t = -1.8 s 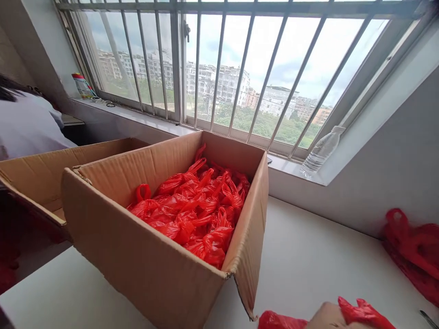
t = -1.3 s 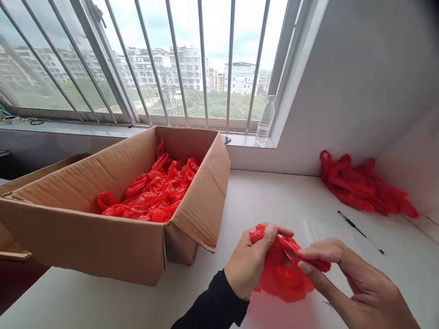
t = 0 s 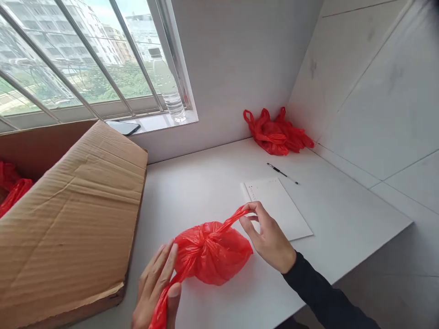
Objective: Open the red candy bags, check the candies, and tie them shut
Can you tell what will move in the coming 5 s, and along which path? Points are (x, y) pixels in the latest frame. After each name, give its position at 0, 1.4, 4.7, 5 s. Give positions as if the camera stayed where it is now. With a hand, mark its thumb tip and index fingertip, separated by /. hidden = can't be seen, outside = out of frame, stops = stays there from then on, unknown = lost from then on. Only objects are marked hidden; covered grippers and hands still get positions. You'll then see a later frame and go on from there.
red plastic candy bag: hidden hidden (256, 128) (215, 194)
left hand: (178, 285)/(179, 252) (204, 274)/(202, 258) unknown

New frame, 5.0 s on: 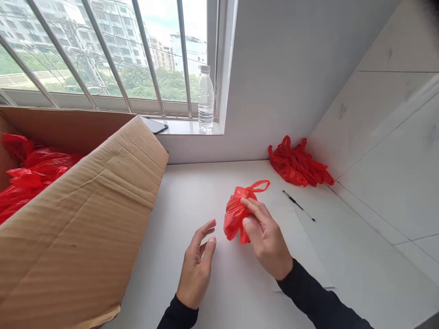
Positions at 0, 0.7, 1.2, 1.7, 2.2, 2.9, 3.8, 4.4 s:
red plastic candy bag: (239, 212) (230, 245) (224, 238) (221, 245) (218, 246) (223, 241) (225, 256) (234, 275)
left hand: (215, 236)/(216, 225) (216, 245)/(223, 240) (209, 245)/(207, 225) (201, 239)/(204, 235) (196, 236)/(198, 236) (191, 241)/(193, 230) (203, 262)/(190, 235) (183, 285)/(179, 273)
right hand: (250, 216)/(245, 197) (248, 230)/(244, 227) (245, 234)/(245, 225) (250, 230)/(249, 232) (254, 226)/(255, 230) (267, 219)/(263, 215) (266, 240)/(265, 238) (299, 278)/(298, 273)

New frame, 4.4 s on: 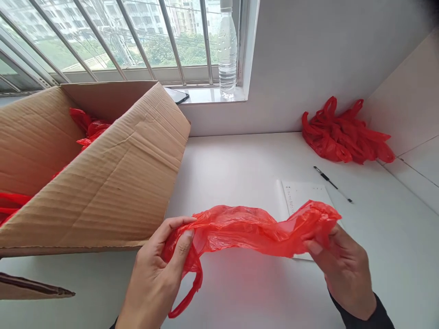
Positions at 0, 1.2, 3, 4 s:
red plastic candy bag: (244, 230) (230, 260) (232, 268) (230, 263)
left hand: (198, 230)/(196, 222) (208, 257)/(214, 236) (197, 241)/(211, 225) (200, 237)/(208, 259)
right hand: (313, 244)/(313, 239) (245, 250)/(236, 230) (255, 267)/(247, 268) (255, 278)/(242, 280)

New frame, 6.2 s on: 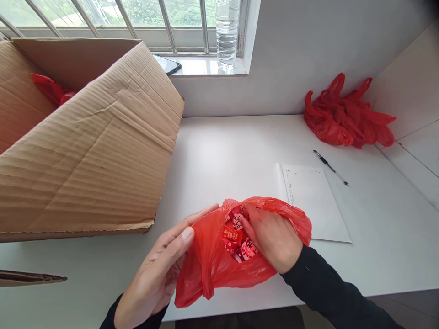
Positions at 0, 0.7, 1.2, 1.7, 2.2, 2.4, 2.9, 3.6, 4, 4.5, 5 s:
right hand: (246, 218)/(247, 222) (247, 212)/(253, 226) (242, 215)/(241, 221) (232, 219)/(232, 219) (247, 228)/(242, 222) (243, 225)/(242, 219) (254, 218)/(249, 219) (263, 257)/(255, 252) (244, 259)/(243, 254) (246, 234)/(241, 230) (242, 231)/(239, 231)

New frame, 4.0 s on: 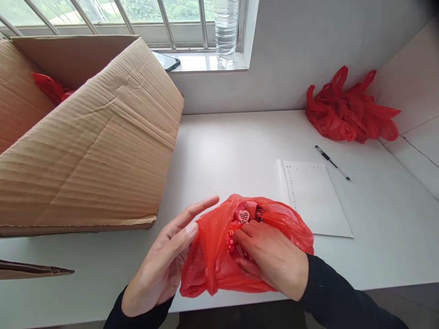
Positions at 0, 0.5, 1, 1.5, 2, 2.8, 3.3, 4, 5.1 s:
red plastic candy bag: (237, 246) (235, 241) (234, 242) (233, 241) (237, 234) (233, 239) (242, 242) (243, 245) (240, 242)
left hand: (203, 222)/(216, 201) (200, 224)/(213, 201) (198, 223)/(212, 200) (174, 233)/(202, 200) (213, 226)/(213, 222) (201, 227)/(202, 209) (204, 227)/(208, 209) (206, 229)/(209, 208) (198, 223)/(203, 204)
right hand: (245, 253)/(244, 249) (247, 229)/(242, 225) (243, 226)/(240, 226) (239, 216)/(237, 219) (235, 237)/(230, 228) (232, 245)/(230, 234) (271, 249)/(255, 234) (260, 238)/(256, 229) (250, 253)/(250, 246)

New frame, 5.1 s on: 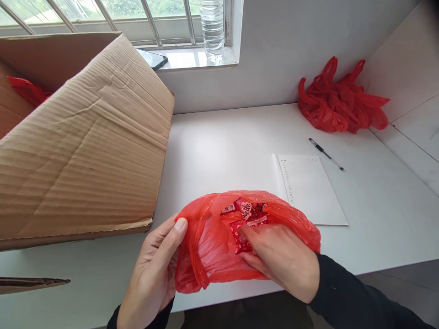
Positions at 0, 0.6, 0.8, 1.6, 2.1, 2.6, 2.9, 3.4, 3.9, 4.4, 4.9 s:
left hand: (193, 224)/(198, 204) (195, 226)/(200, 210) (194, 225)/(200, 209) (204, 231)/(206, 212) (201, 227)/(209, 218) (203, 224)/(209, 212) (198, 225)/(205, 210) (190, 229)/(200, 221) (190, 225)/(201, 209) (191, 226)/(200, 222) (191, 226)/(202, 224)
right hand: (249, 249)/(248, 242) (266, 236)/(257, 231) (270, 231)/(263, 230) (264, 204)/(261, 211) (266, 202)/(265, 213) (232, 215)/(242, 212) (241, 214)/(245, 210) (228, 248)/(226, 238) (239, 218)/(235, 217) (244, 211)/(244, 217) (257, 209)/(251, 210)

